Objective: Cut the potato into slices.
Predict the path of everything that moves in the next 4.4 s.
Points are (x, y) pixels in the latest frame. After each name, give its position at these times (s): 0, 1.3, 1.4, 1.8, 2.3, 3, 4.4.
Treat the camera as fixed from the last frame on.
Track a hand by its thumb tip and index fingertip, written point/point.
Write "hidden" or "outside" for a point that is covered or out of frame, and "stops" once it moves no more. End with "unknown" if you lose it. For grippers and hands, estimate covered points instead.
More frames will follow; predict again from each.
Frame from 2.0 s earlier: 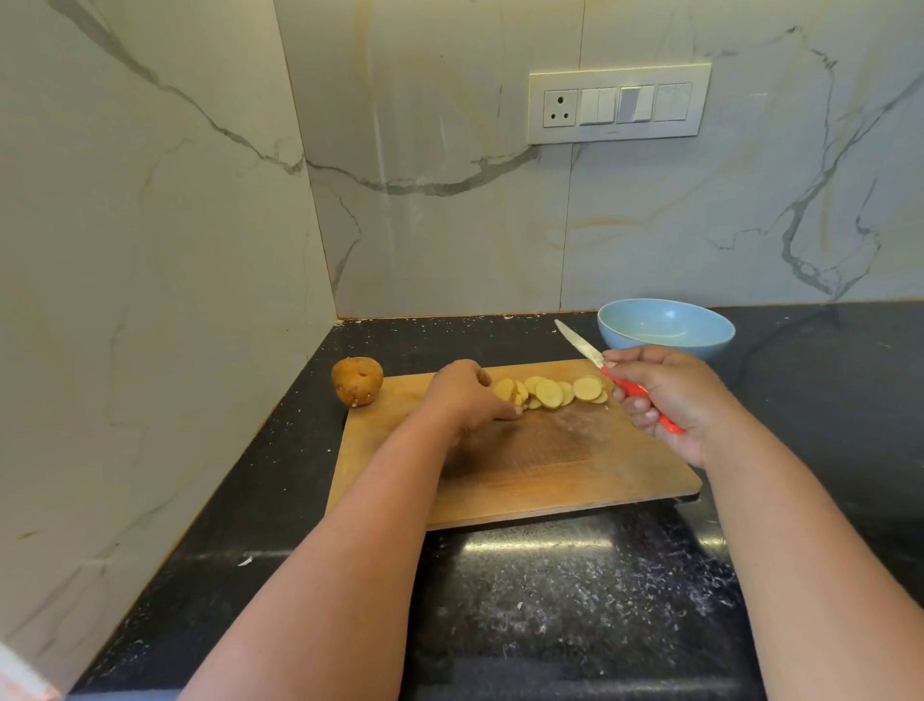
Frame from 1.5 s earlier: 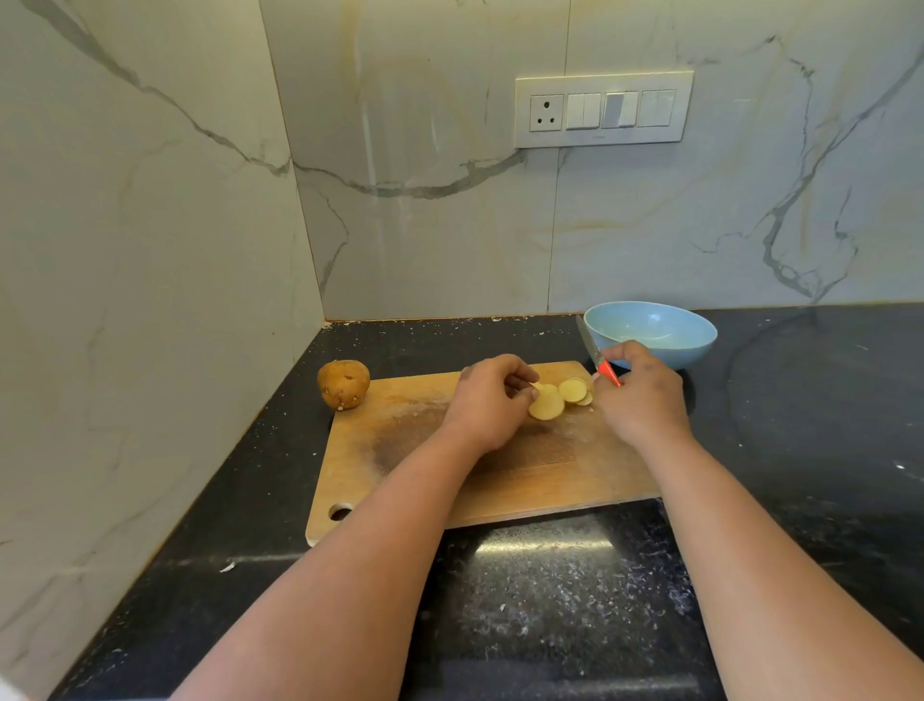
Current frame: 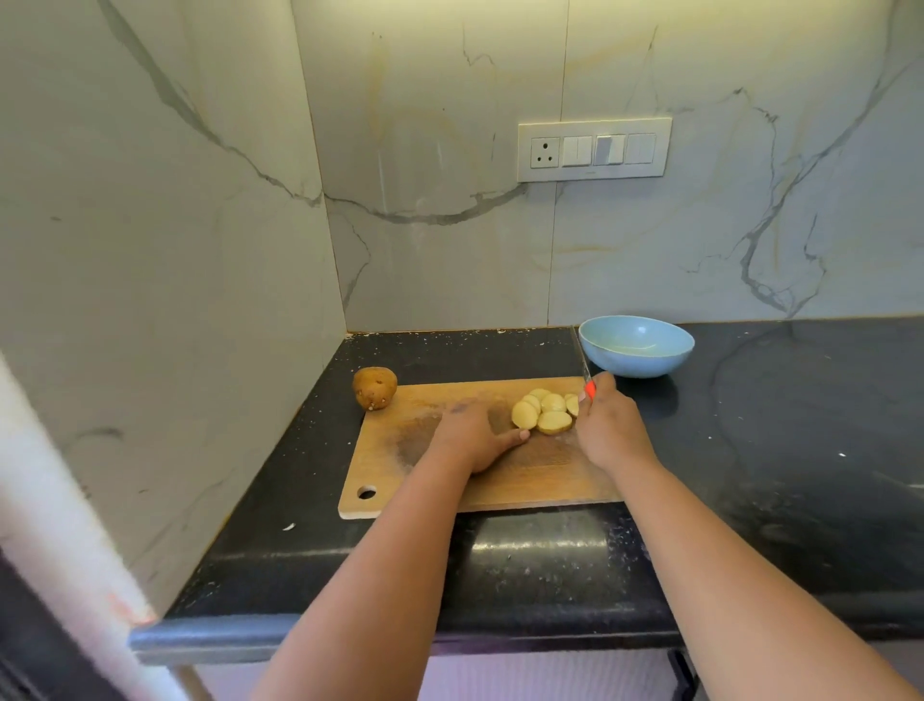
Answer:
small knife with red handle: (589, 383) (503, 418) (490, 406) (492, 403) (513, 384) (515, 448) (510, 448)
brown unpeeled potato: (375, 387) (375, 387) (375, 387) (380, 390) (459, 417) (469, 428) (471, 427)
wooden cutting board: (487, 442) (501, 458) stops
left hand: (527, 430)/(483, 411) (394, 449)/(393, 439) (397, 447)/(391, 437) (411, 393)/(358, 371) (468, 447)/(468, 395) (493, 448)/(470, 397) (495, 449)/(470, 398)
right hand: (589, 389)/(589, 397) (506, 420)/(508, 421) (491, 412)/(494, 400) (490, 412)/(499, 403) (513, 395)/(515, 378) (518, 457)/(515, 429) (519, 458)/(507, 448)

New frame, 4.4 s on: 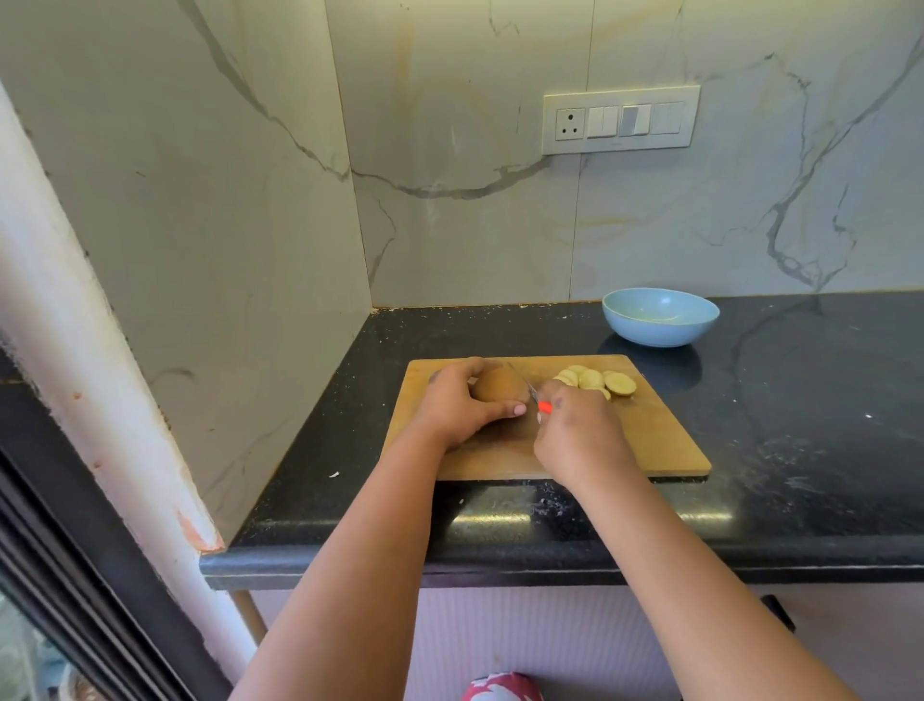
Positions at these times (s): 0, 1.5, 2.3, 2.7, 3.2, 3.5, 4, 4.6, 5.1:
small knife with red handle: (541, 403) (548, 399) (533, 390) (535, 392) (524, 392) (535, 407) (602, 409) (546, 412) (536, 405)
right hand: (550, 412)/(538, 404) (555, 412)/(554, 404) (542, 393)/(533, 389) (552, 398)/(540, 403) (533, 400)/(525, 400) (548, 418)/(535, 410) (604, 408)/(596, 412) (551, 417)/(543, 411) (548, 415)/(538, 411)

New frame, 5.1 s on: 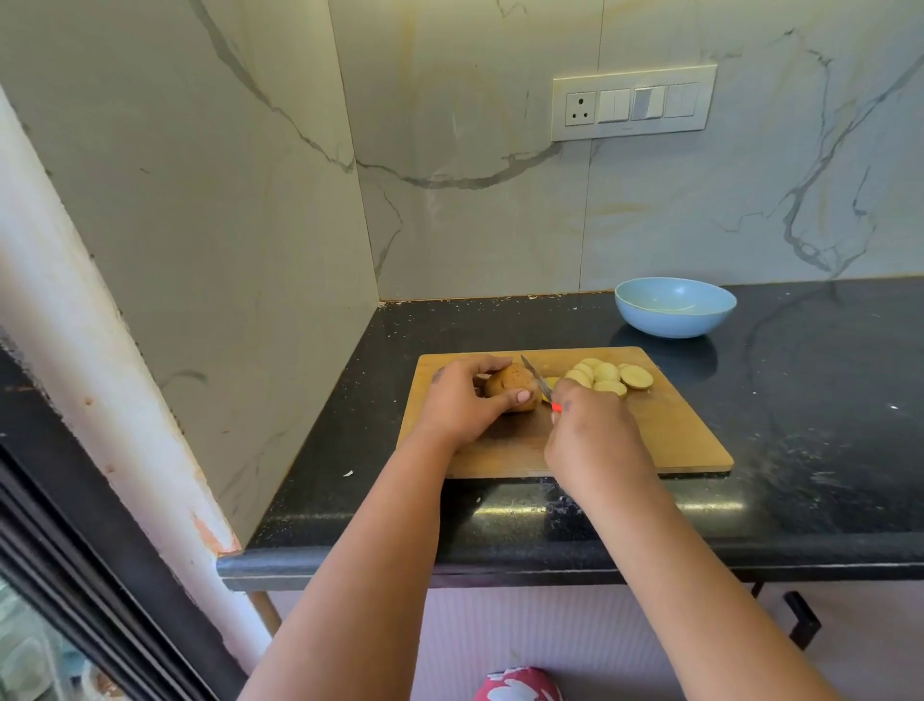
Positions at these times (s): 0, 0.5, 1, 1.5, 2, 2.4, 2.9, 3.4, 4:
small knife with red handle: (553, 402) (596, 419) (559, 407) (541, 384) (540, 401) (543, 410) (547, 412) (601, 420) (585, 415)
left hand: (527, 394)/(508, 358) (525, 393)/(510, 358) (525, 392)/(510, 356) (523, 393)/(507, 360) (520, 388)/(505, 359) (522, 390)/(506, 361) (519, 384)/(505, 357) (513, 384)/(496, 355) (501, 364)/(469, 353)
right hand: (565, 412)/(556, 408) (606, 425)/(595, 419) (568, 412)/(560, 410) (549, 396)/(540, 378) (558, 412)/(542, 407) (561, 419)/(542, 417) (566, 435)/(552, 420) (612, 420)/(600, 420) (598, 420)/(584, 414)

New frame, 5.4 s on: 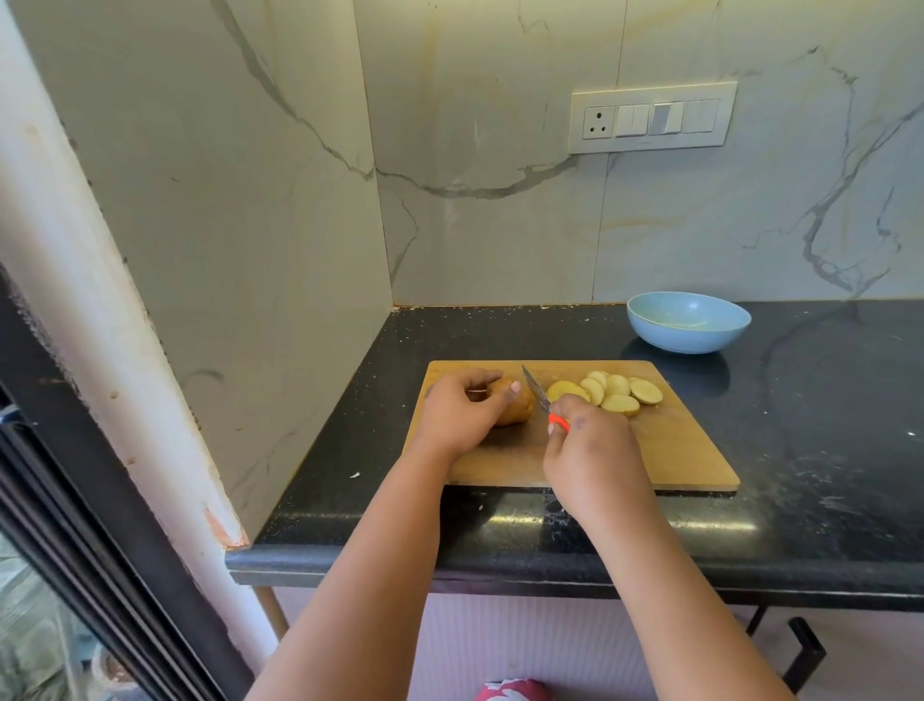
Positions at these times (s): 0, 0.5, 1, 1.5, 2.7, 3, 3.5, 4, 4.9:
small knife with red handle: (552, 415) (545, 426) (578, 439) (551, 425) (560, 450) (587, 441) (590, 405) (553, 421) (530, 403)
right hand: (559, 414)/(548, 404) (553, 435)/(540, 424) (589, 441)/(577, 439) (555, 428)/(546, 423) (570, 470)/(557, 456) (604, 450)/(589, 453) (599, 407)/(586, 398) (562, 425)/(550, 411) (537, 424)/(528, 409)

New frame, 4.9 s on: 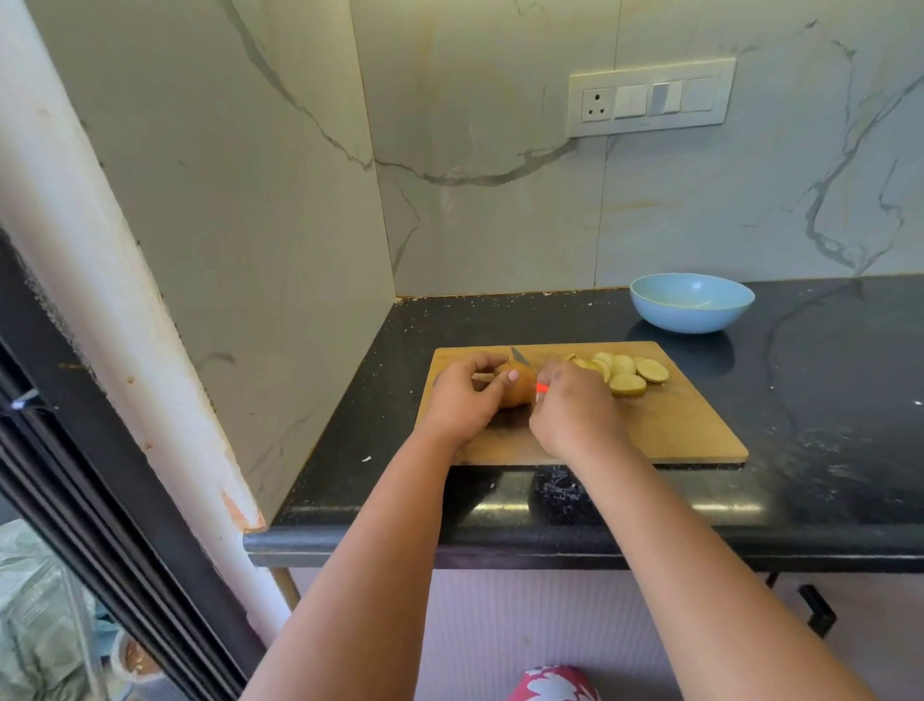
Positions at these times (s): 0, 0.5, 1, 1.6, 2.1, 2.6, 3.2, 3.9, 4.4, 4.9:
small knife with red handle: (539, 383) (542, 396) (601, 406) (572, 396) (545, 385) (551, 394) (544, 388) (600, 392) (553, 397) (547, 401)
right hand: (546, 403)/(537, 389) (549, 427)/(539, 419) (614, 414)/(596, 402) (582, 398)/(566, 390) (551, 396)/(544, 374) (553, 402)/(545, 385) (548, 398)/(539, 383) (608, 395)/(598, 386) (564, 399)/(552, 394) (557, 412)/(547, 393)

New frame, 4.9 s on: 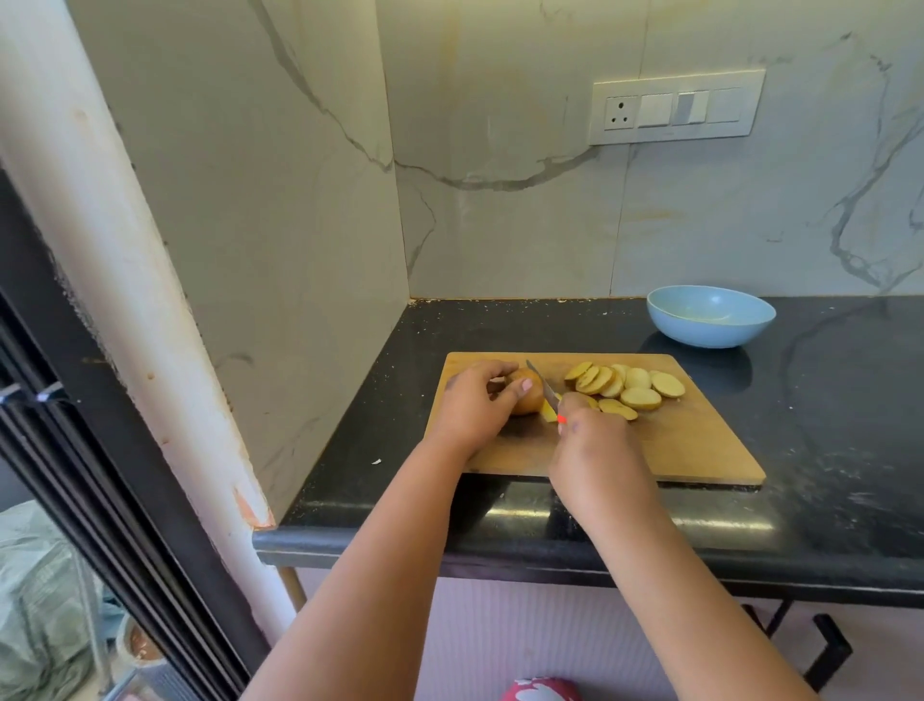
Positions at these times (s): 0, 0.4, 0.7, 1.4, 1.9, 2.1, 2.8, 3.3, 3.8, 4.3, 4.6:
small knife with red handle: (560, 413) (556, 420) (559, 436) (605, 404) (557, 405) (558, 405) (555, 407) (554, 419) (545, 406) (548, 409) (569, 422)
left hand: (526, 382)/(516, 362) (523, 379)/(516, 362) (523, 380)/(516, 363) (520, 378)/(518, 370) (522, 374)/(514, 367) (525, 376)/(515, 367) (525, 375)/(518, 369) (522, 373)/(514, 368) (521, 372)/(513, 365) (519, 373)/(512, 365) (510, 371)/(505, 364)
right hand: (570, 425)/(560, 405) (564, 434)/(552, 418) (569, 447)/(557, 442) (609, 411)/(600, 399) (559, 414)/(555, 405) (560, 419)/(559, 405) (565, 418)/(556, 397) (557, 434)/(551, 408) (546, 439)/(545, 401) (550, 446)/(547, 417) (581, 437)/(570, 422)

